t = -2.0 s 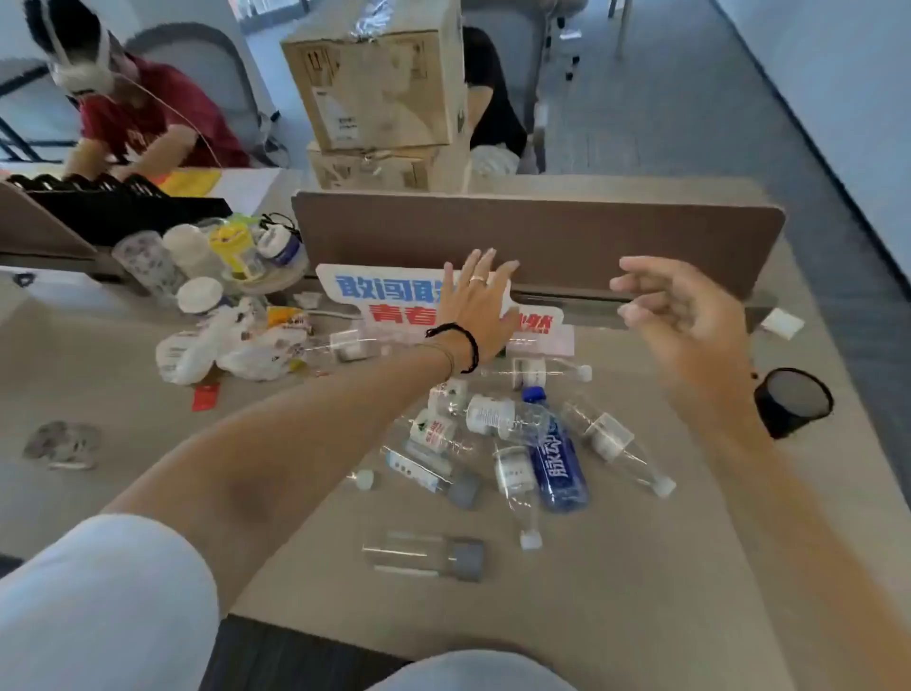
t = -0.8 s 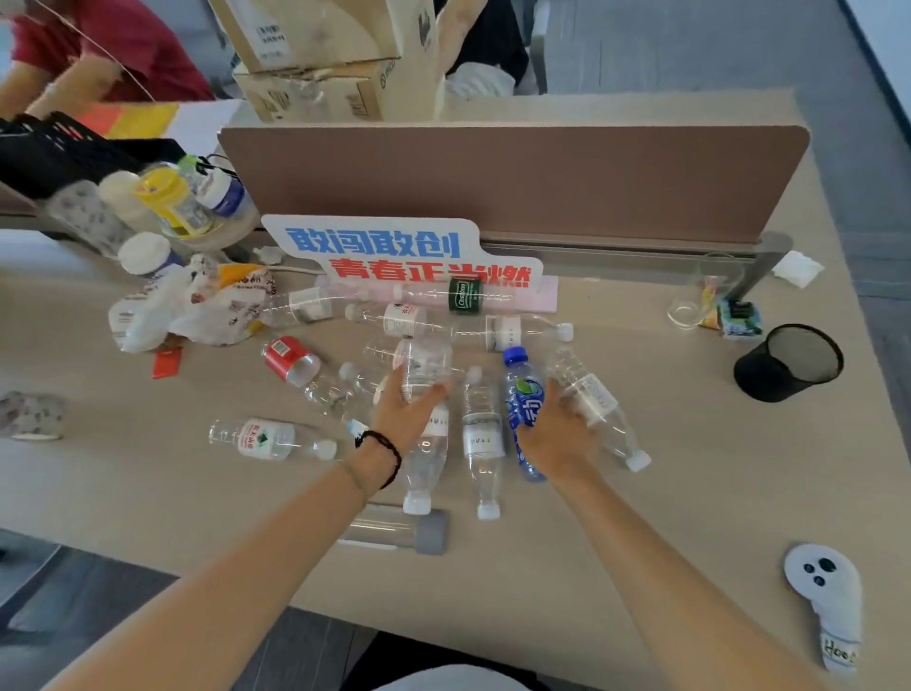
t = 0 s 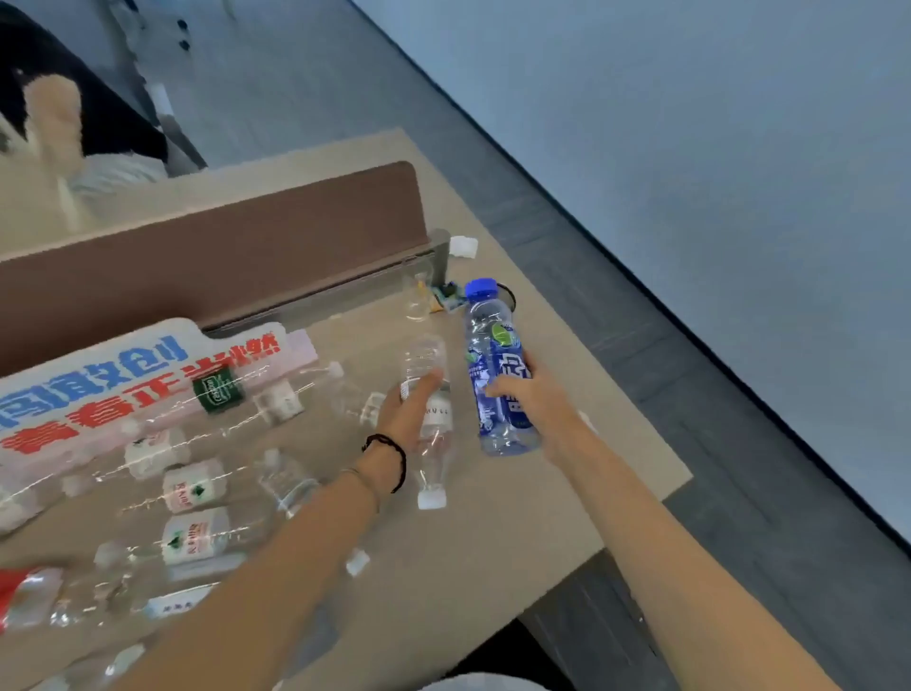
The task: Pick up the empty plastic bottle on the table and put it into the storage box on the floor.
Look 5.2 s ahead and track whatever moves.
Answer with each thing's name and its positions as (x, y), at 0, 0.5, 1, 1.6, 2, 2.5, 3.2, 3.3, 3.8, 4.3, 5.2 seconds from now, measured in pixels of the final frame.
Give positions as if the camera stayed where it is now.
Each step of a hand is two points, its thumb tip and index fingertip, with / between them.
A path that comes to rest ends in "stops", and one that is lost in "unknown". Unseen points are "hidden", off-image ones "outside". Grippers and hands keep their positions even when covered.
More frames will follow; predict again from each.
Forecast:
blue drink bottle: (498, 370) (670, 350) (683, 402) (625, 458) stops
clear water bottle with red and white label: (428, 416) (526, 384) (554, 399) (588, 427) stops
clear water bottle with white label: (367, 407) (367, 407) (367, 407) (367, 407) (367, 407) (367, 407) (396, 413) (392, 413) (383, 416) (414, 393) (693, 334)
clear water bottle with white label: (299, 496) (299, 496) (299, 496) (299, 496) (299, 496) (299, 496) (299, 496) (299, 496) (314, 507) (359, 471) (634, 349)
left hand: (448, 370)/(443, 387) (604, 337)/(595, 359) (674, 337)/(667, 360) (687, 360)/(669, 373) (674, 358)/(661, 366) (570, 346)/(575, 343) (312, 455)/(318, 440) (289, 480)/(291, 464) (311, 489)/(266, 473) (363, 449)/(319, 445) (651, 326)/(636, 332)
right hand: (480, 392)/(490, 363) (732, 317)/(709, 331) (743, 359)/(751, 367) (776, 383)/(780, 373) (774, 368)/(776, 356) (637, 332)/(629, 315) (398, 405)/(392, 376) (380, 423)/(383, 389) (367, 437)/(368, 407) (399, 405)/(394, 380) (705, 313)/(705, 316)

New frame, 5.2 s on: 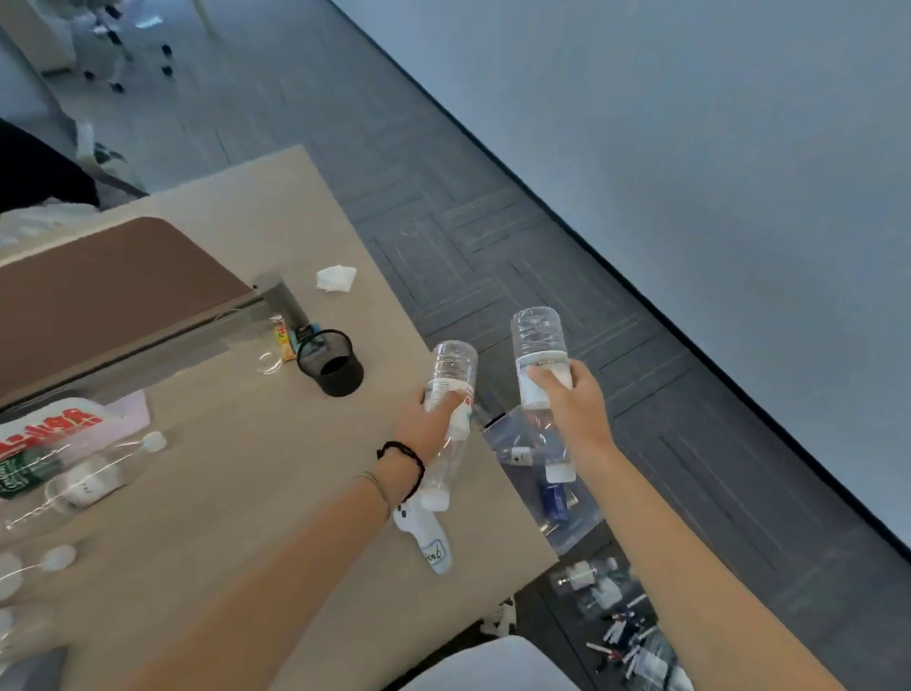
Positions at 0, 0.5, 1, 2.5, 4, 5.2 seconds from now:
clear water bottle with white label: (544, 388) (612, 453) hidden hidden hidden hidden
clear water bottle with white label: (447, 417) (546, 426) (591, 443) hidden hidden hidden
clear cylindrical bottle with grey cap: outside outside outside outside outside (30, 612)
clear cylindrical bottle with grey cap: outside outside outside outside outside (125, 523)
left hand: (462, 390)/(456, 394) (568, 398)/(558, 412) (570, 412)/(546, 406) outside outside (76, 576)/(63, 582)
right hand: (528, 372)/(540, 371) (654, 419)/(663, 405) (666, 429)/(656, 416) (30, 509)/(13, 503) outside (67, 519)/(117, 447)

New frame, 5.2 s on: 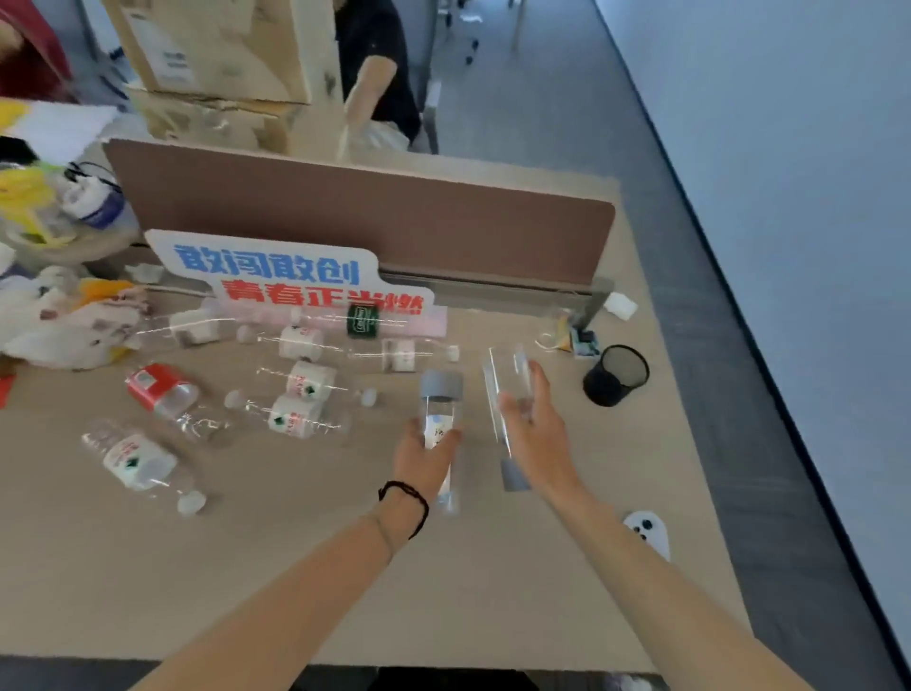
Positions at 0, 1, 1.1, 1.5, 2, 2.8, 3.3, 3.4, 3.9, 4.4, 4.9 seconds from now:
clear cylindrical bottle with grey cap: (441, 439) (858, 596) (867, 603) (839, 644) hidden hidden hidden hidden hidden hidden hidden
clear cylindrical bottle with grey cap: (511, 416) outside outside (906, 646) (871, 649) hidden hidden hidden hidden hidden hidden
clear water bottle with red and white label: (142, 464) (142, 464) (142, 464) (142, 464) (142, 464) (142, 464) (142, 464) (142, 464) (142, 464) (169, 465) (171, 461)
clear water bottle with red and white label: (292, 416) (292, 416) (292, 416) (292, 416) (292, 416) (292, 416) (292, 416) (292, 416) (282, 409) (273, 411) (233, 389)
left hand: (459, 431)/(447, 429) (887, 586)/(853, 591) (880, 583)/(861, 589) (838, 572)/(819, 567) (832, 568)/(845, 571) (640, 453)/(642, 438) (420, 411)/(431, 397) (388, 413)/(400, 397) (150, 480)/(159, 461) (114, 453)/(82, 462) (152, 435)/(89, 439)
right hand: (503, 391)/(531, 358) outside outside outside outside (701, 464)/(690, 435) (489, 393)/(476, 374) (451, 386)/(435, 369) (282, 419)/(274, 399) (246, 423)/(268, 378) (195, 411)/(214, 348)

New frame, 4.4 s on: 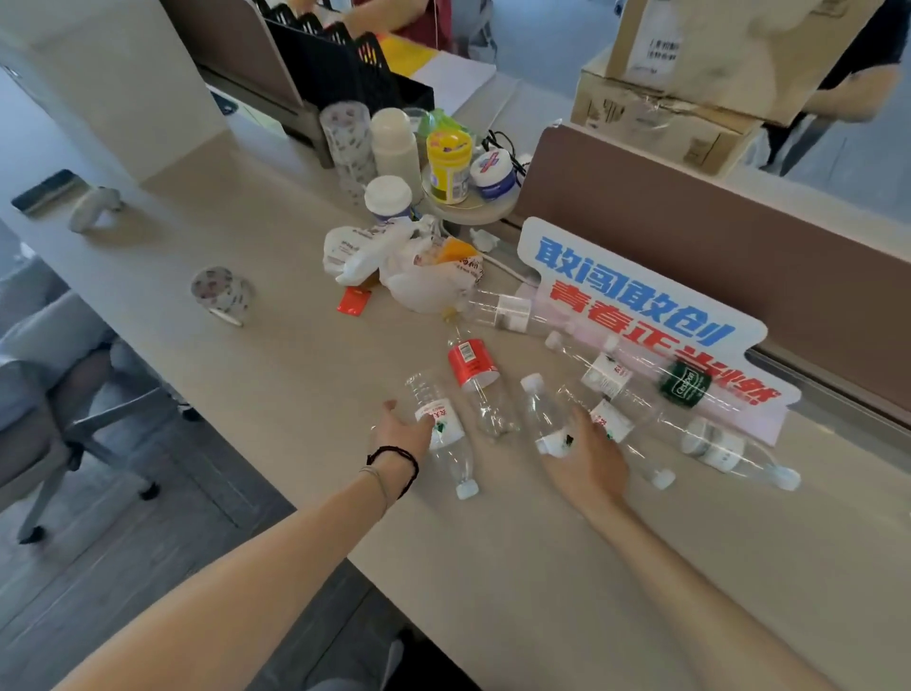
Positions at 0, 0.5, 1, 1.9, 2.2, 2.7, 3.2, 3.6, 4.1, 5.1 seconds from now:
clear water bottle with red and white label: (443, 430) (444, 426) (476, 427) outside outside outside outside outside hidden hidden
clear water bottle with red and white label: (551, 433) (537, 405) (559, 431) outside outside outside outside hidden hidden hidden
left hand: (428, 415)/(398, 404) (455, 410)/(406, 384) (499, 424)/(447, 372) outside outside outside outside outside outside (741, 551)/(753, 537)
right hand: (539, 447)/(570, 406) (514, 422)/(548, 364) (532, 439)/(569, 381) outside outside outside outside outside outside outside

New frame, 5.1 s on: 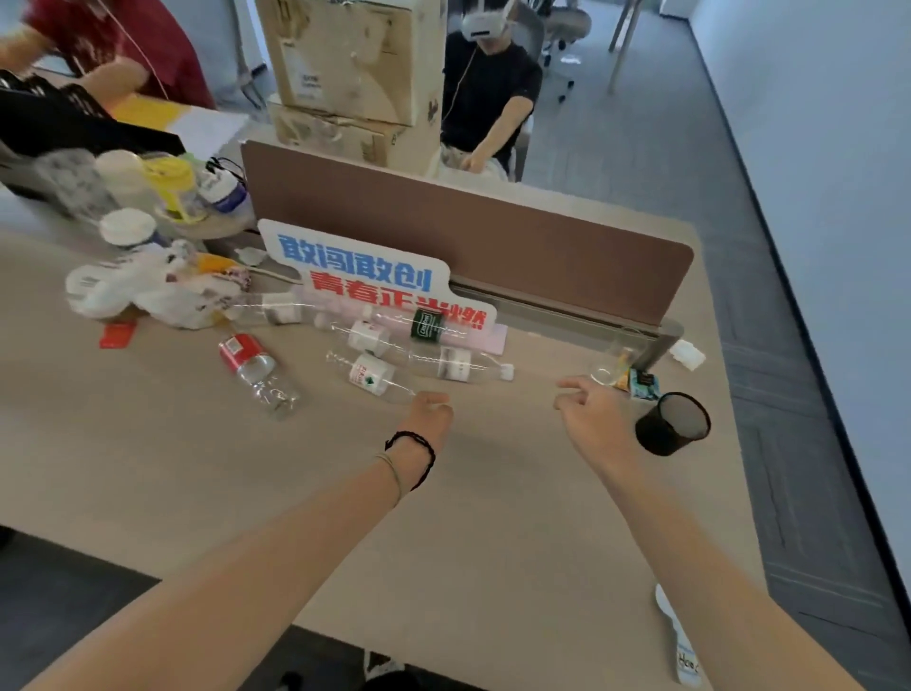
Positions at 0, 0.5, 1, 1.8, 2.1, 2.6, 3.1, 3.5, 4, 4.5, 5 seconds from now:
clear water bottle with red and white label: (373, 375) (373, 375) (373, 375) (378, 410) (431, 395) (586, 437) (784, 569) (849, 633) (868, 665) hidden hidden
square clear bottle with white label: (457, 365) (453, 364) (461, 386) (483, 375) (517, 390) (691, 481) outside outside hidden hidden hidden
left hand: (444, 415)/(451, 403) (336, 408)/(343, 393) (328, 401)/(337, 385) (369, 419)/(387, 385) (431, 412)/(423, 383) (603, 469)/(589, 442) (838, 621)/(800, 591) outside/(883, 664) outside/(881, 675) (888, 653)/(889, 657) (808, 533)/(792, 530)
right hand: (562, 400)/(553, 386) (457, 373)/(450, 349) (448, 386)/(441, 359) (457, 363)/(481, 330) (481, 372)/(518, 338) (663, 462)/(717, 447) outside outside outside outside outside

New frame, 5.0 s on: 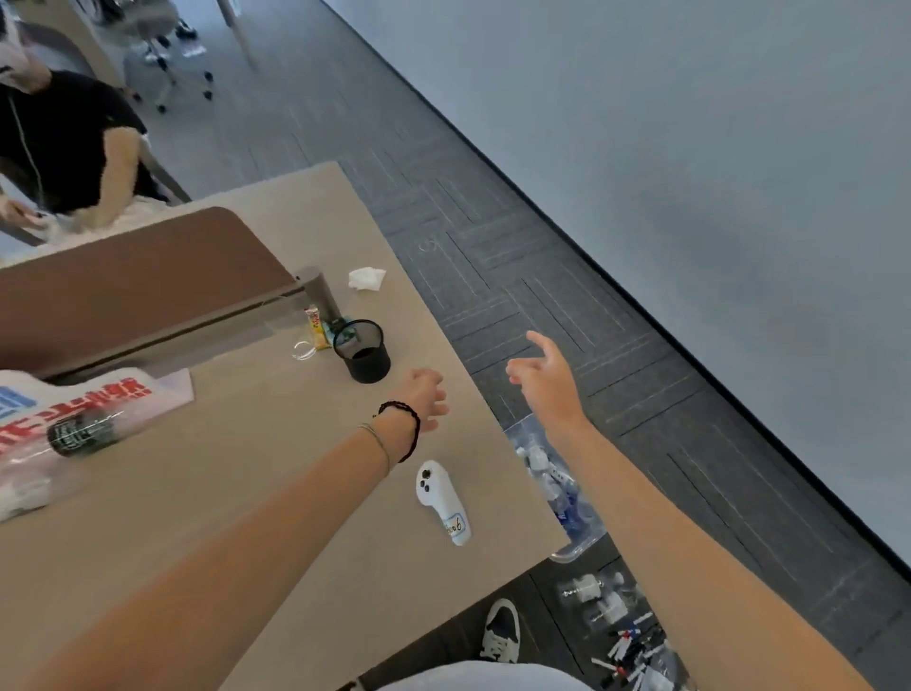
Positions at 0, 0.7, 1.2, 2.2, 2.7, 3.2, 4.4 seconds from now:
red label bottle with yellow cap: outside outside outside outside outside outside (230, 463)
clear bottle with white label and cap: outside outside outside outside outside outside (151, 470)
left hand: (437, 376)/(439, 378) (86, 491)/(98, 480) outside outside outside outside (122, 502)/(105, 478)
right hand: (513, 368)/(526, 336) (144, 433)/(150, 390) outside outside outside outside (158, 485)/(194, 447)

